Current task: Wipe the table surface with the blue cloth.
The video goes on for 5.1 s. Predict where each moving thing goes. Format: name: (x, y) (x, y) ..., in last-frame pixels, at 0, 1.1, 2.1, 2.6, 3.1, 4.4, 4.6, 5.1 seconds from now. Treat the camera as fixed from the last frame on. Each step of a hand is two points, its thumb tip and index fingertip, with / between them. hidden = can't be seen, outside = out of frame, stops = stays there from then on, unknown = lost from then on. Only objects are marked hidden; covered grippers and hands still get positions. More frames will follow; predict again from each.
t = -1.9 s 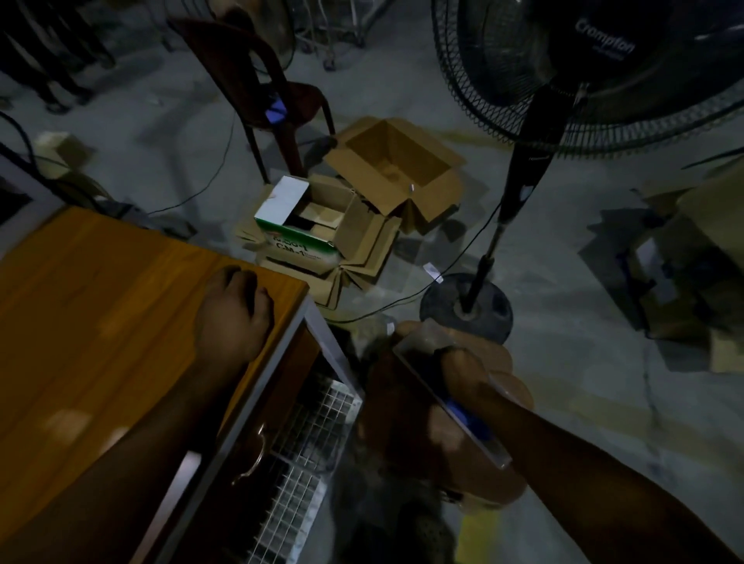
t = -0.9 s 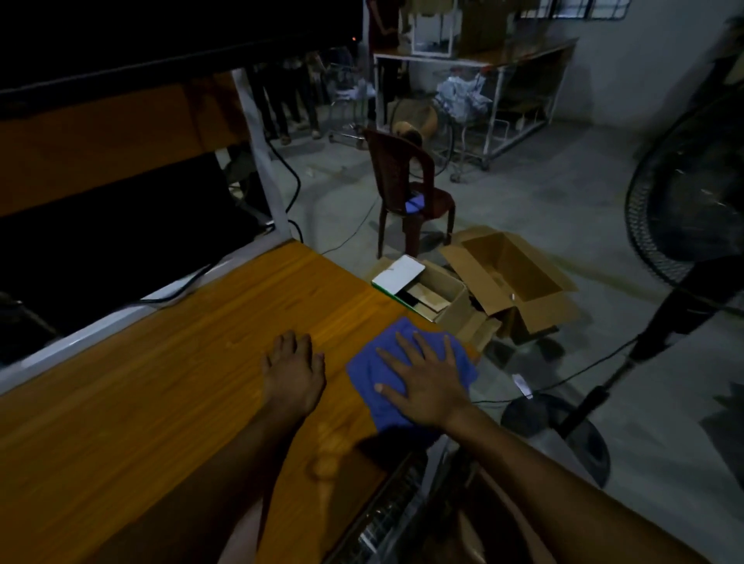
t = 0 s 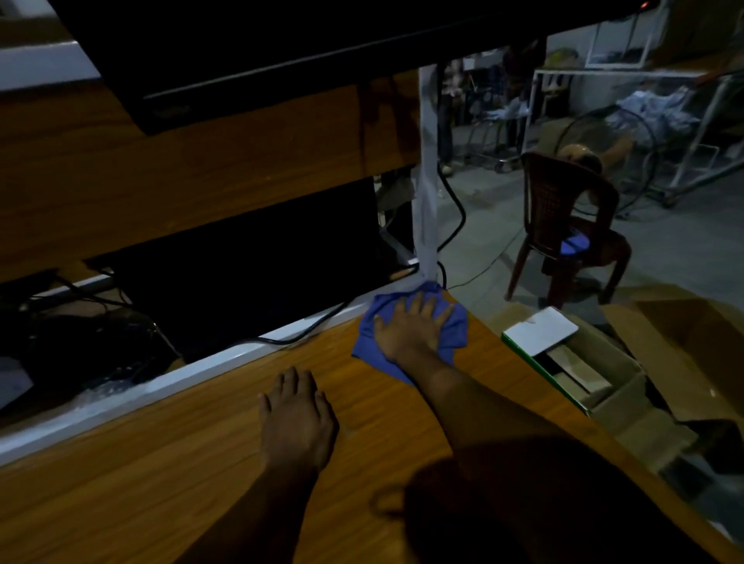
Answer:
blue cloth: (409, 330) outside outside (306, 396) (246, 433) outside outside outside
left hand: (319, 388)/(304, 364) outside outside/(119, 535) (119, 457)/(110, 431) (97, 476)/(103, 456) outside outside outside
right hand: (376, 318)/(405, 296) outside/(432, 532) outside/(221, 539) (264, 377)/(304, 349) (197, 448)/(216, 394) outside outside outside

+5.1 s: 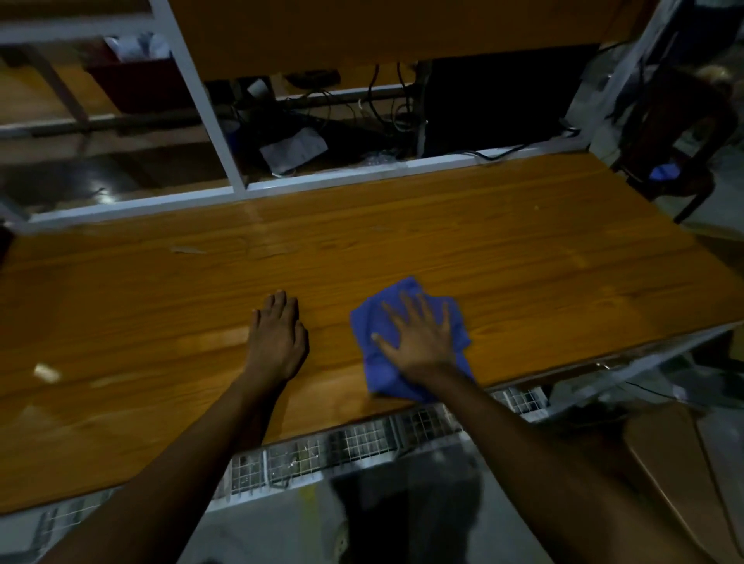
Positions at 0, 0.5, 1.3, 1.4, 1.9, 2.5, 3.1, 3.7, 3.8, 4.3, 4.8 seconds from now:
blue cloth: (410, 341) (416, 255) (314, 224) (291, 236) (286, 233) (246, 361) (245, 400) (248, 267) (235, 258) (95, 252) (152, 243)
left hand: (301, 317)/(290, 296) (289, 241)/(271, 228) (229, 228)/(206, 219) (225, 229)/(202, 224) (185, 290)/(165, 276) (145, 372)/(137, 354) (125, 404)/(118, 379) (89, 307)/(81, 292) (83, 290)/(74, 278) (45, 279)/(39, 275) (10, 335)/(2, 332)
right hand: (376, 336)/(387, 300) (387, 238)/(412, 223) (280, 212)/(299, 191) (257, 236)/(260, 211) (251, 229)/(268, 207) (204, 375)/(211, 335) (202, 411)/(214, 365) (209, 259)/(237, 239) (196, 248)/(223, 228) (47, 256)/(53, 232) (112, 246)/(124, 226)

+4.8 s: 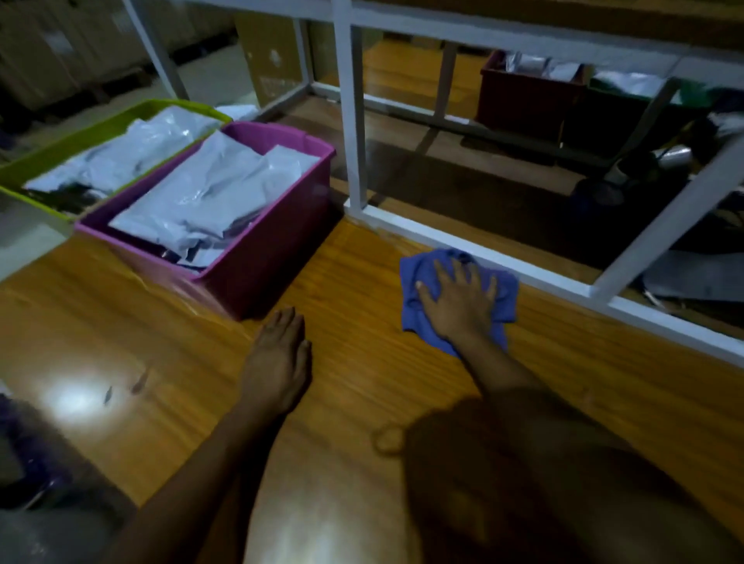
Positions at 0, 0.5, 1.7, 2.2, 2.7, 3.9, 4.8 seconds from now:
blue cloth: (457, 300) (440, 440) (367, 271) (244, 402) (146, 374) (48, 331) (5, 300)
left hand: (306, 340)/(298, 319) (215, 456)/(202, 412) (186, 364)/(174, 343) (103, 380)/(94, 366) (24, 332)/(4, 320) outside outside/(5, 337)
right hand: (422, 284)/(440, 262) (394, 425)/(415, 378) (330, 267)/(344, 240) (193, 421)/(201, 377) (88, 392)/(107, 352) outside/(8, 311) outside

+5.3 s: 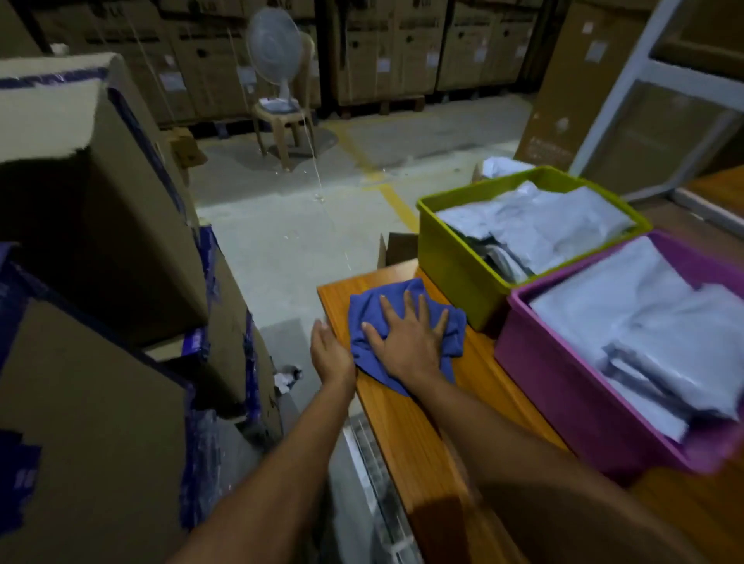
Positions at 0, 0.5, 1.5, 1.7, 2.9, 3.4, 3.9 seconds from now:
blue cloth: (403, 333) (517, 556) outside hidden hidden hidden hidden
left hand: (324, 324)/(330, 325) (407, 427)/(378, 403) outside outside unknown
right hand: (366, 322)/(385, 291) (455, 545)/(484, 474) outside unknown

